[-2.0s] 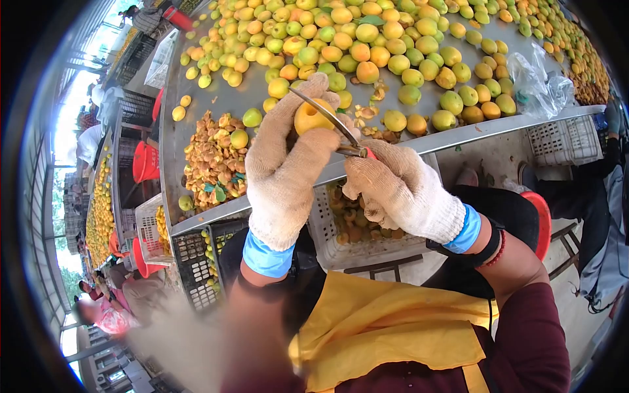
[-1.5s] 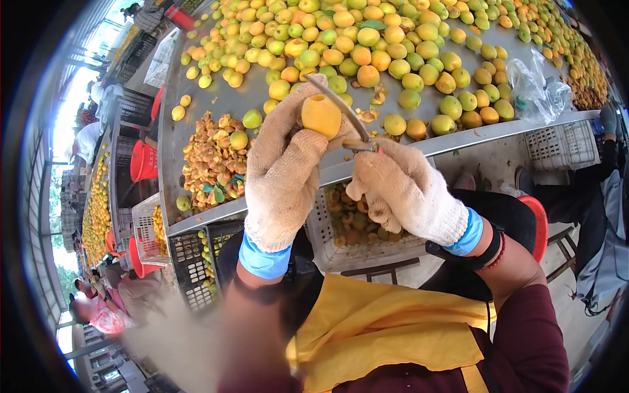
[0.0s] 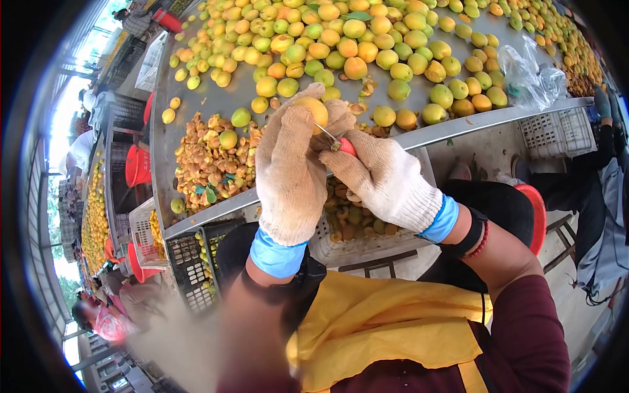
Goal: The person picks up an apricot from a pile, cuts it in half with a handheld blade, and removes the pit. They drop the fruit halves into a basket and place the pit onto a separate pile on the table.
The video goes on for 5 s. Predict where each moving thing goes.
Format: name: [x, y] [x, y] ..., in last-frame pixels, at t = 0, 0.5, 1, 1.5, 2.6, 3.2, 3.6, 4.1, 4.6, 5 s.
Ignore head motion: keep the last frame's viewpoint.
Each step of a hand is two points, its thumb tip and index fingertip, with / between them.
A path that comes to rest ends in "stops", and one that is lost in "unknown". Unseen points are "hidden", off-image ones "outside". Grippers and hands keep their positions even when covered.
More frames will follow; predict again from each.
red-handled curved knife: [336, 142] [336, 141] [339, 128] [452, 57] [375, 107] [361, 108] [356, 108] [353, 133] [345, 123] [349, 137]
yellow-orange apricot: [312, 114] [317, 118] [322, 122] [383, 204] hidden hidden hidden hidden hidden hidden
green and orange apricot: hidden hidden hidden hidden [334, 114] [326, 122] [325, 124] [316, 148] [314, 123] [305, 107]
left hand: [288, 108]/[317, 92] [317, 131]/[325, 93] [305, 100]/[323, 104] [322, 103]/[330, 101] [312, 110]/[343, 83] [324, 126]/[323, 87] [309, 108]/[340, 110] [276, 126]/[325, 114] [287, 116]/[329, 89] [294, 123]/[307, 70]
right hand: [326, 163]/[337, 154] [332, 149]/[332, 185] [336, 133]/[336, 182] [463, 56]/[435, 87] [373, 118]/[360, 165] [366, 112]/[362, 185] [358, 109]/[363, 175] [367, 126]/[382, 200] [372, 139]/[349, 168] [351, 150]/[332, 147]

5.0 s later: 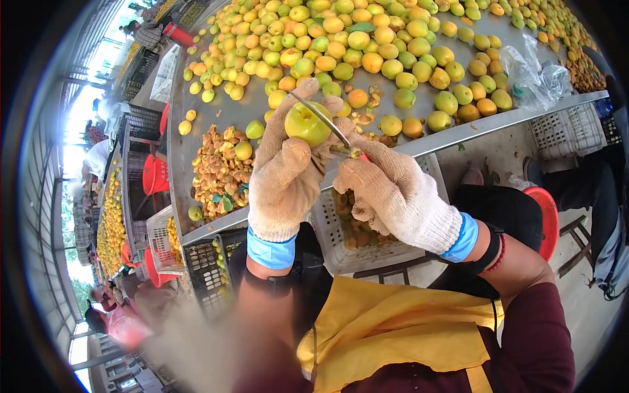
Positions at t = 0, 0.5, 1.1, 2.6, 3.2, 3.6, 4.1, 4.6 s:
red-handled curved knife: [350, 148] [350, 149] [341, 151] [339, 143] [343, 148] [337, 174] [369, 100] [408, 79]
green and orange apricot: [308, 123] [311, 124] [308, 133] [321, 123] [323, 123] [309, 129] [346, 137] [320, 154]
left hand: [296, 140]/[310, 88] [293, 139]/[314, 88] [298, 135]/[314, 101] [281, 119]/[339, 103] [291, 107]/[338, 102] [288, 127]/[325, 101] [335, 137]/[339, 112] [277, 122]/[339, 124]
right hand: [351, 162]/[336, 158] [347, 169]/[336, 182] [338, 172]/[350, 209] [334, 154]/[348, 187] [337, 160]/[341, 182] [334, 184]/[338, 205] [364, 126]/[370, 134] [384, 84]/[368, 97]

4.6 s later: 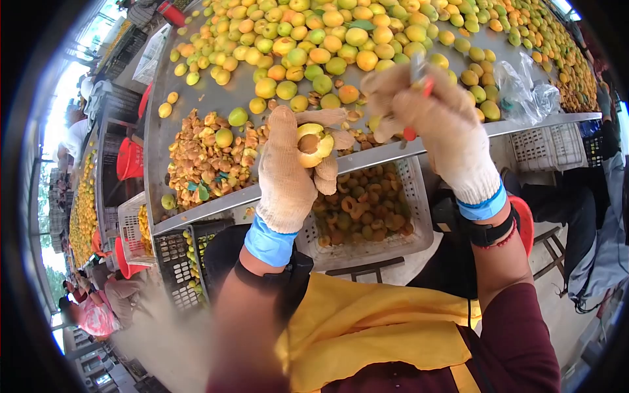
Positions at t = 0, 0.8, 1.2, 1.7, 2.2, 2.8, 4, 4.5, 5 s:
red-handled curved knife: [420, 79] [366, 71] [364, 69] [376, 42] [335, 53] [330, 86] [389, 71] [344, 100] [330, 127]
green and orange apricot: [313, 144] [352, 173] [337, 170] [334, 133] [306, 98] [287, 103] hidden hidden hidden
green-yellow apricot: [287, 90] [287, 90] [287, 90] [287, 90] [287, 90] [287, 90] [312, 89] [306, 110] [296, 104]
left hand: [274, 106]/[335, 116] [352, 161]/[352, 144] [337, 143]/[340, 140] [322, 102]/[328, 108] [283, 69]/[309, 91] [265, 79]/[296, 87] [304, 72]/[332, 74] [271, 82]/[323, 81] [252, 87]/[313, 77]
right hand: [396, 80]/[375, 91] [328, 139]/[305, 109] [315, 103]/[303, 71] [357, 29]/[349, 59] [312, 59]/[323, 76] [322, 102]/[322, 103] [396, 78]/[368, 113] [342, 105]/[338, 137] [319, 139]/[323, 119]

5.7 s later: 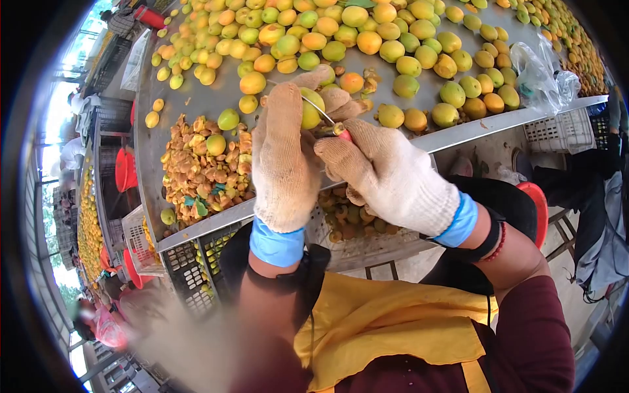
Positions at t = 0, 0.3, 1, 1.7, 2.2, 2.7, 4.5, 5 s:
red-handled curved knife: [336, 127] [327, 137] [339, 121] [333, 129] [345, 112] [426, 93] [437, 10] [437, 15]
green-yellow apricot: [309, 108] [292, 103] [307, 101] [317, 111] [305, 101] [355, 123] [318, 128] hidden
left hand: [269, 94]/[316, 75] [272, 91]/[329, 75] [269, 91]/[319, 80] [302, 98]/[327, 91] [286, 104]/[322, 89] [333, 116]/[356, 104] [329, 129]/[319, 122] [262, 82]/[239, 83]
right hand: [324, 148]/[331, 145] [317, 156]/[334, 153] [331, 148]/[342, 144] [332, 148]/[337, 134] [331, 131]/[329, 155] outside/[400, 9] [411, 4]/[391, 28] [416, 13]/[390, 39]

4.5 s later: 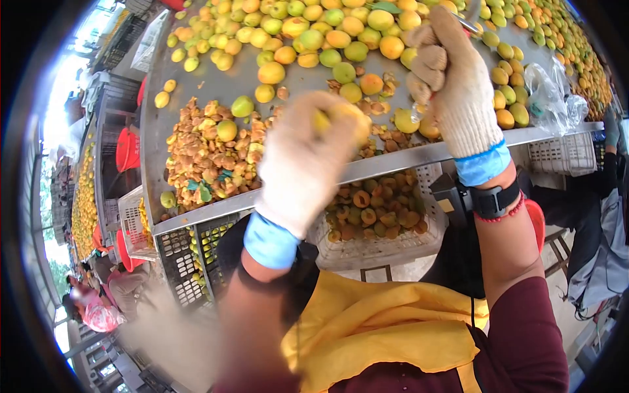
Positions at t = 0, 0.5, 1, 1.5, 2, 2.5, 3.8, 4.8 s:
red-handled curved knife: [469, 26] [468, 30] [377, 68] [366, 118] [342, 105] [340, 144] [338, 136] [356, 135]
large yellow-green apricot: [271, 73] [273, 69] [298, 91] [320, 121] [309, 122] [295, 104] [303, 109] [317, 105]
left hand: [353, 124]/[343, 117] [282, 72]/[258, 71] [289, 96]/[315, 55] [325, 140]/[324, 89] [296, 124]/[315, 78] [270, 106]/[298, 70] [281, 101]/[317, 84] [303, 102]/[322, 102]
right hand: [445, 16]/[424, 36] [449, 25]/[423, 46] [376, 85]/[358, 125] [358, 131]/[357, 144] [364, 97]/[352, 166] [325, 163]/[322, 171] [323, 158]/[339, 184] [338, 154]/[346, 163]

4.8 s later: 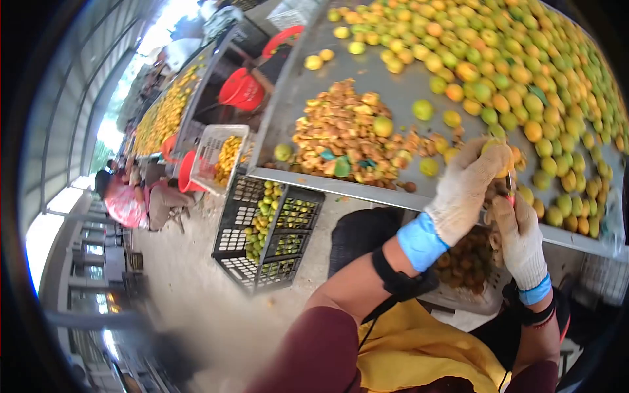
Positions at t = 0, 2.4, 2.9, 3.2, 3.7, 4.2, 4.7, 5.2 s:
red-handled curved knife: [510, 193] [551, 168] [619, 196] [606, 185] [573, 169] [524, 185] [560, 141] [578, 140]
large yellow-green apricot: [497, 157] [515, 182] [513, 205] [516, 214] [509, 219] [506, 204] [494, 149] hidden
left hand: [497, 152]/[504, 159] [503, 168]/[519, 156] [512, 162]/[528, 191] [516, 174]/[524, 190] [521, 200]/[530, 176] [517, 174]/[519, 185] [490, 119]/[503, 138] [514, 204]/[519, 195]
right hand: [497, 200]/[491, 208] [537, 180]/[527, 190] [613, 184]/[594, 187] [567, 174]/[568, 145] [520, 181]/[540, 150] [567, 136]/[556, 154] [552, 122]/[542, 145] [562, 135]/[550, 136]

